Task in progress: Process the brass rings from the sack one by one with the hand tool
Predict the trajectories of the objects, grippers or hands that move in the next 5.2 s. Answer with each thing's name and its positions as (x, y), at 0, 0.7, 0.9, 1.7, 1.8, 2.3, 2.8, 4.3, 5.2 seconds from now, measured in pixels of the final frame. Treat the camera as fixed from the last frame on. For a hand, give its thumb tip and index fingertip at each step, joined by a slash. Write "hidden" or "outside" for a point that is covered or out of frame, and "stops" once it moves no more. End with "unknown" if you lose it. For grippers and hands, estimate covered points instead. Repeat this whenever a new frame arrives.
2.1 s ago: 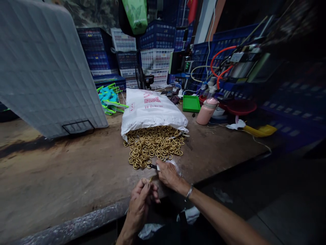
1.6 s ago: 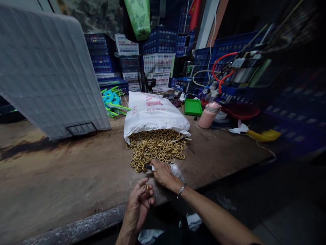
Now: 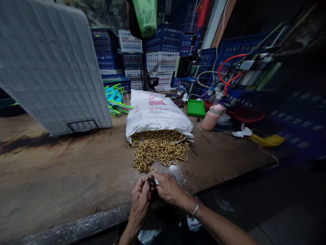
small knife with white handle: (154, 181) (156, 170) (154, 169) (158, 176) (157, 176) (156, 177) (153, 183) (165, 152) (162, 171)
brass ring: (148, 181) (144, 200) (142, 198) hidden hidden hidden hidden hidden hidden
left hand: (150, 179)/(150, 184) (145, 182)/(148, 186) (145, 183)/(145, 181) (150, 182)/(150, 188) (151, 183)/(153, 187) (149, 182)/(149, 191) (149, 182)/(148, 186) (150, 178)/(151, 184) (158, 173)/(155, 175)
right hand: (160, 186)/(153, 183) (159, 173)/(156, 169) (158, 173)/(155, 169) (152, 177)/(153, 183) (151, 177)/(154, 186) (150, 178)/(150, 183) (157, 187)/(152, 185) (168, 154)/(163, 152) (156, 170)/(158, 177)

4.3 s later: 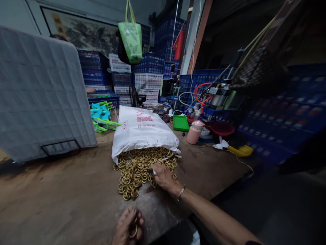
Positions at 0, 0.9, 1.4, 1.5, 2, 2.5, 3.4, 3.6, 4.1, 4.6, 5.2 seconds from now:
small knife with white handle: (153, 171) (151, 196) (152, 192) (152, 191) (147, 202) (145, 202) (147, 197) (148, 198) (147, 204) (148, 199) (147, 195)
bunch of brass rings: (133, 229) hidden hidden hidden hidden hidden (134, 233) (133, 234) (135, 231) (135, 233) (136, 236)
left hand: (137, 207)/(138, 215) (145, 199)/(143, 202) (146, 199)/(147, 204) (146, 199)/(147, 207) (143, 200)/(142, 202) (142, 202)/(141, 209) (135, 206)/(140, 213) (136, 211)/(137, 217) (138, 209)/(138, 212) stops
right hand: (156, 174)/(151, 172) (144, 196)/(146, 204) (147, 195)/(149, 202) (147, 195)/(149, 202) (150, 207)/(145, 205) (151, 208)/(146, 203) (139, 206)/(140, 215) (141, 205)/(139, 208) (142, 206)/(142, 210) (141, 202)/(143, 210) (142, 201)/(140, 209)

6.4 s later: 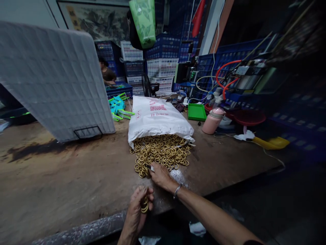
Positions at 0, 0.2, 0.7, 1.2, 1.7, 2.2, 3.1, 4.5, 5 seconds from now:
small knife with white handle: (152, 168) (151, 167) (157, 177) (156, 177) (156, 180) (153, 185) (148, 165) (155, 179) (155, 174)
bunch of brass rings: (145, 206) (143, 206) (145, 200) (146, 201) hidden hidden (142, 203) (141, 193) (142, 197)
left hand: (146, 188)/(147, 191) (147, 189)/(146, 186) (147, 181)/(148, 181) (149, 182)/(150, 187) (148, 183)/(148, 189) (148, 183)/(148, 188) (144, 187)/(145, 189) (149, 185)/(150, 185) (148, 184)/(150, 188)
right hand: (151, 171)/(151, 169) (151, 169)/(151, 169) (154, 180)/(152, 179) (151, 179)/(153, 184) (154, 182)/(152, 184) (157, 189)/(152, 185) (150, 167)/(148, 166) (150, 181)/(152, 184) (151, 179)/(152, 184)

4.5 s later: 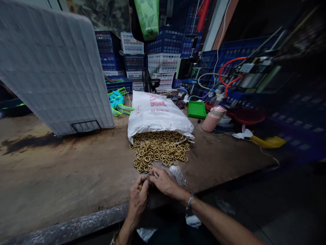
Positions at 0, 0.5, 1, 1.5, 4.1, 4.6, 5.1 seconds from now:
small knife with white handle: (155, 174) (154, 169) (154, 177) (152, 179) (164, 177) (164, 181) (165, 178)
bunch of brass rings: (141, 187) (142, 191) (143, 196) hidden hidden hidden hidden
left hand: (149, 180)/(150, 179) (148, 179)/(150, 183) (144, 178)/(145, 181) (145, 179)/(145, 183) (156, 189)/(151, 185) (161, 188)/(159, 187) (158, 186)/(159, 190)
right hand: (150, 176)/(152, 178) (151, 174)/(152, 179) (151, 178)/(149, 181) (156, 184)/(150, 183) (161, 180)/(158, 179) (159, 180)/(161, 186) (161, 178)/(161, 185)

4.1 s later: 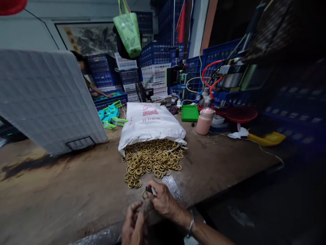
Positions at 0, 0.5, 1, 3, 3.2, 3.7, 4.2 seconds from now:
small knife with white handle: (152, 191) (152, 196) (154, 192) (151, 148) (145, 151) (146, 161) (137, 156)
heap of brass rings: (151, 162) (151, 162) (151, 162) (145, 169) (144, 171) (147, 179) (145, 178)
brass ring: (145, 195) (146, 201) (146, 201) hidden hidden hidden hidden
left hand: (142, 207)/(141, 202) (147, 204)/(147, 203) (144, 202)/(147, 208) (120, 173)/(119, 174) (123, 168)/(124, 167) (129, 164)/(132, 167) (124, 159)/(126, 158)
right hand: (150, 195)/(147, 194) (146, 195)/(149, 202) (149, 193)/(149, 201) (151, 150)/(149, 147) (145, 153)/(144, 148) (148, 162)/(145, 160) (139, 158)/(134, 154)

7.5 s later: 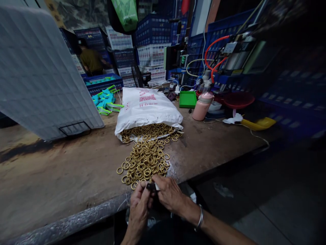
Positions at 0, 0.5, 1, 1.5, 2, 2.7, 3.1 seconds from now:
small knife with white handle: (154, 186) (154, 189) (159, 180) (153, 188) (167, 160) (166, 157) (152, 178)
brass ring: (148, 187) (147, 188) (146, 186) (147, 187) (152, 192) (144, 203) hidden
left hand: (150, 186)/(150, 187) (150, 187)/(150, 190) (148, 190)/(148, 196) (148, 190)/(148, 194) (151, 193)/(153, 198) (147, 184)/(148, 184) (144, 182)/(146, 184)
right hand: (160, 188)/(153, 187) (160, 191)/(153, 189) (166, 187)/(158, 183) (161, 193)/(153, 190) (171, 165)/(167, 162) (169, 160)/(165, 157) (149, 180)/(146, 179)

